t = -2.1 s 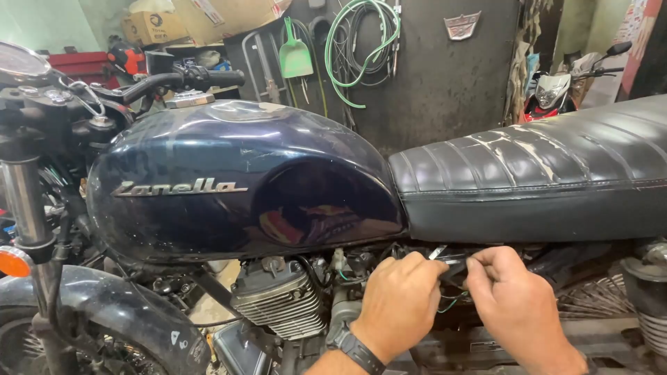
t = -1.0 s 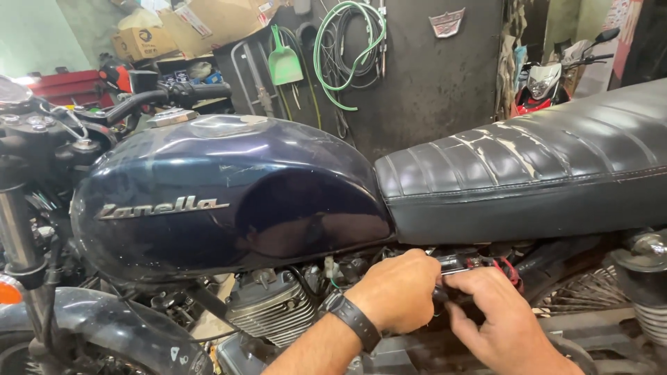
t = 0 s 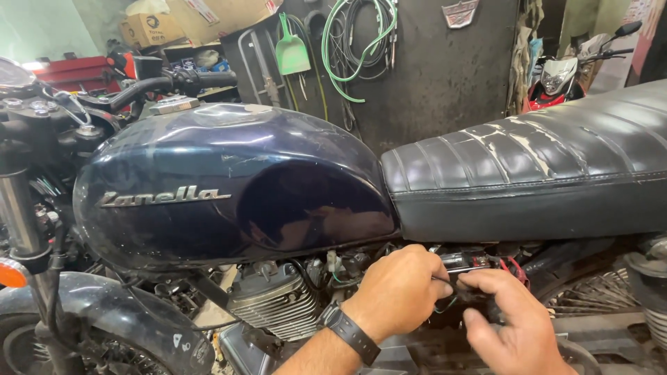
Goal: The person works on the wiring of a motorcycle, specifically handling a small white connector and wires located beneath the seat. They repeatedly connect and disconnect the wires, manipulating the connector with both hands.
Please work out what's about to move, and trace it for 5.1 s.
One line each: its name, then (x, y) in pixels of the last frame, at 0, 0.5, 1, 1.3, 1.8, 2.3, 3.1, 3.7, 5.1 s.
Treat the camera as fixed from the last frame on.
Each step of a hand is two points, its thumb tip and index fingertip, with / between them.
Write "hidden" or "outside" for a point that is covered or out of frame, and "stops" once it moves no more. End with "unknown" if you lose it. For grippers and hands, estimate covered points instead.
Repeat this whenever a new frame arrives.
black wire bundle with grey plug: (450, 289) (456, 282) (451, 275) (454, 267) (461, 294) stops
left hand: (447, 286)/(441, 290) (448, 285)/(437, 291) (442, 296)/(438, 281) (431, 280)/(444, 279) (447, 294)/(444, 297) (435, 299)/(439, 301) (456, 290)/(450, 302) (456, 292)/(448, 294) (443, 304)/(446, 299)
right hand: (472, 312)/(466, 280) (477, 290)/(472, 282) (481, 274)/(477, 272) (465, 279)/(471, 278) (475, 304)/(470, 289) (463, 304)/(464, 283) (472, 300)/(470, 298) (480, 295)/(475, 297) (464, 311)/(465, 284)

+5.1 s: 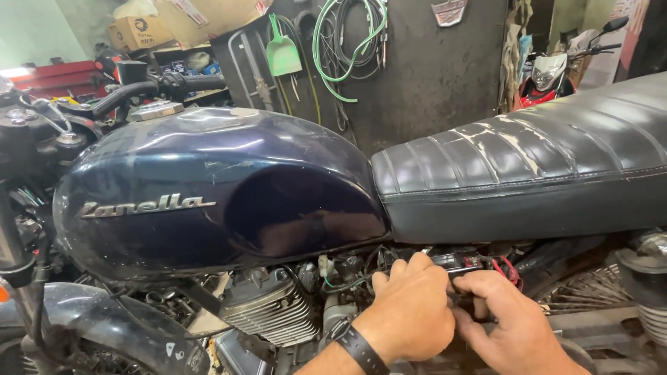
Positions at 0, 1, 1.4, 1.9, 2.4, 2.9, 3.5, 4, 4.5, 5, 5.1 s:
black wire bundle with grey plug: (453, 295) (446, 293) (438, 290) (429, 303) (414, 274) (412, 270) (421, 275) (431, 253) (444, 255) (456, 250) (467, 253)
left hand: (437, 306)/(440, 301) (432, 286)/(430, 301) (415, 286)/(424, 299) (426, 261)/(421, 266) (402, 300)/(401, 245) (409, 285)/(395, 275) (411, 289)/(404, 272) (415, 241)/(400, 277) (430, 250)/(422, 261) (423, 249)/(419, 256) (422, 249)/(418, 259)
right hand: (459, 312)/(459, 285) (456, 301)/(447, 290) (449, 304)/(459, 307) (431, 314)/(436, 283) (440, 283)/(434, 264) (443, 275)/(431, 258) (453, 289)/(429, 256) (460, 257)/(458, 250) (488, 252)/(488, 259) (489, 254)/(489, 257) (490, 268)/(492, 254)

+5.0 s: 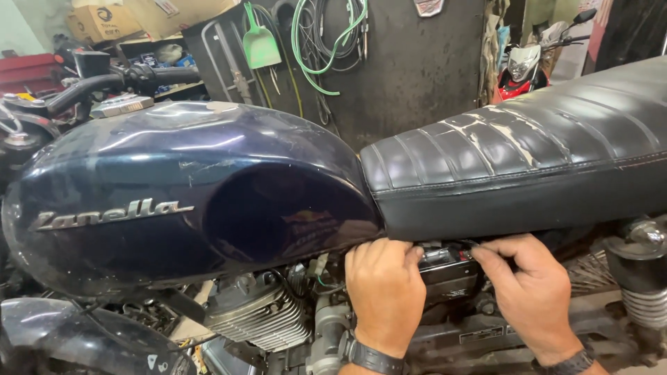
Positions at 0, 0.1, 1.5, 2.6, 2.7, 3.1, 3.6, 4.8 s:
small white connector with red wires: hidden hidden (460, 250) (461, 249) (465, 249) (469, 252) (465, 256) (478, 263)
left hand: (415, 248)/(411, 257) (414, 249)/(410, 260) (429, 273)/(419, 250) (434, 250)/(440, 245) (425, 250)/(443, 249) (434, 253)/(444, 253) (453, 261)/(450, 253) (455, 264)/(467, 251)
right hand: (482, 251)/(482, 253) (483, 265)/(484, 250) (469, 260)/(475, 245) (482, 267)/(476, 258) (481, 263)/(480, 257) (483, 274)/(483, 262) (487, 261)/(474, 246) (491, 263)/(495, 261)

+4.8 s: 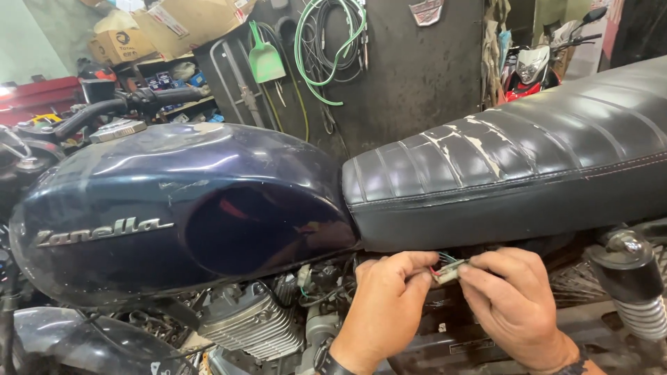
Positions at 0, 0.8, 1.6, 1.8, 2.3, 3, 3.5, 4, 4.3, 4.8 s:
small white connector with red wires: (449, 272) (453, 272) (451, 269) (452, 266) (459, 258) (464, 261) (459, 260) (462, 260) (466, 259) (468, 266)
left hand: (426, 273)/(439, 260) (446, 289)/(445, 263) (431, 278)/(435, 269) (435, 275)/(433, 277) (450, 267)/(438, 261) (467, 275)/(443, 264) (451, 268)/(434, 266) (454, 266)/(437, 267) (457, 267)/(439, 267) (459, 273)/(440, 266)
right hand: (462, 272)/(464, 270) (459, 292)/(462, 285) (468, 264)/(458, 260) (468, 262)/(457, 257) (471, 263)/(468, 252) (471, 268)/(467, 251) (483, 281)/(473, 251) (481, 268)/(472, 250) (484, 266)/(468, 245) (481, 277)/(460, 262)

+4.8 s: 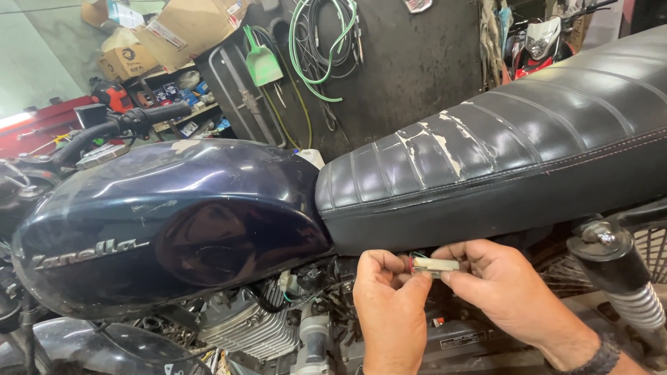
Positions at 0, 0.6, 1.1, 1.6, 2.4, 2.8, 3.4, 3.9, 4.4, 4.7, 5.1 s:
small white connector with red wires: (435, 267) (433, 268) (428, 265) (430, 266) (431, 266) (435, 267) (434, 268) (422, 273) (430, 271) (431, 268) (437, 266)
left hand: (424, 275)/(404, 269) (424, 278)/(414, 253) (417, 271)/(424, 261) (425, 277)/(420, 255) (400, 269)/(408, 276) (405, 269)/(406, 272) (406, 270)/(413, 273) (403, 272)/(411, 277) (414, 284)/(411, 260) (421, 275)/(417, 257) (422, 272)/(421, 259)
right hand: (449, 277)/(431, 261) (434, 287)/(432, 252) (436, 268)/(431, 252) (434, 276)/(430, 255) (433, 273)/(438, 257) (436, 275)/(443, 257) (436, 275)/(439, 259) (421, 275)/(422, 263) (438, 286)/(432, 259) (444, 272)/(435, 254) (447, 264)/(439, 252)

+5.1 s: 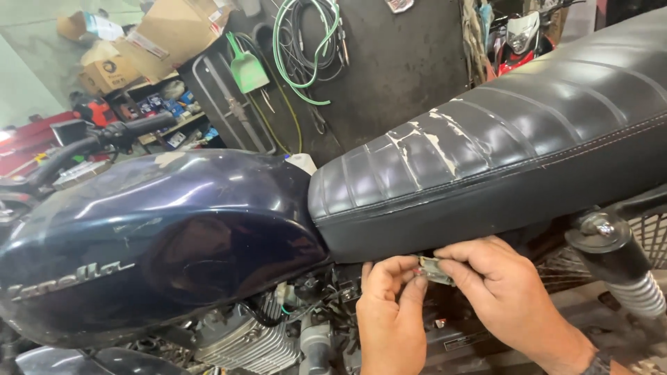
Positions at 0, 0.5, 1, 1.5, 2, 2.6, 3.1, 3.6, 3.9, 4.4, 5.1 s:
small white connector with red wires: (436, 271) (434, 271) (443, 273) (447, 271) (446, 271) (446, 271) (451, 269) (442, 270) (441, 269) (446, 273) (446, 275)
left hand: (421, 278)/(419, 265) (414, 278)/(413, 266) (427, 274)/(420, 267) (428, 272)/(424, 267) (418, 270)/(414, 265) (424, 280)/(423, 276) (435, 278)/(429, 264) (419, 269)/(429, 271) (418, 269)/(429, 272) (424, 270)/(433, 275) (459, 278)/(447, 274)
right hand: (446, 267)/(437, 256) (450, 274)/(435, 257) (454, 275)/(446, 257) (444, 281)/(428, 265) (442, 280)/(441, 282) (444, 278)/(436, 282) (448, 278)/(437, 278) (470, 286)/(451, 253) (460, 285)/(450, 281) (460, 289)/(448, 270) (459, 293)/(462, 292)

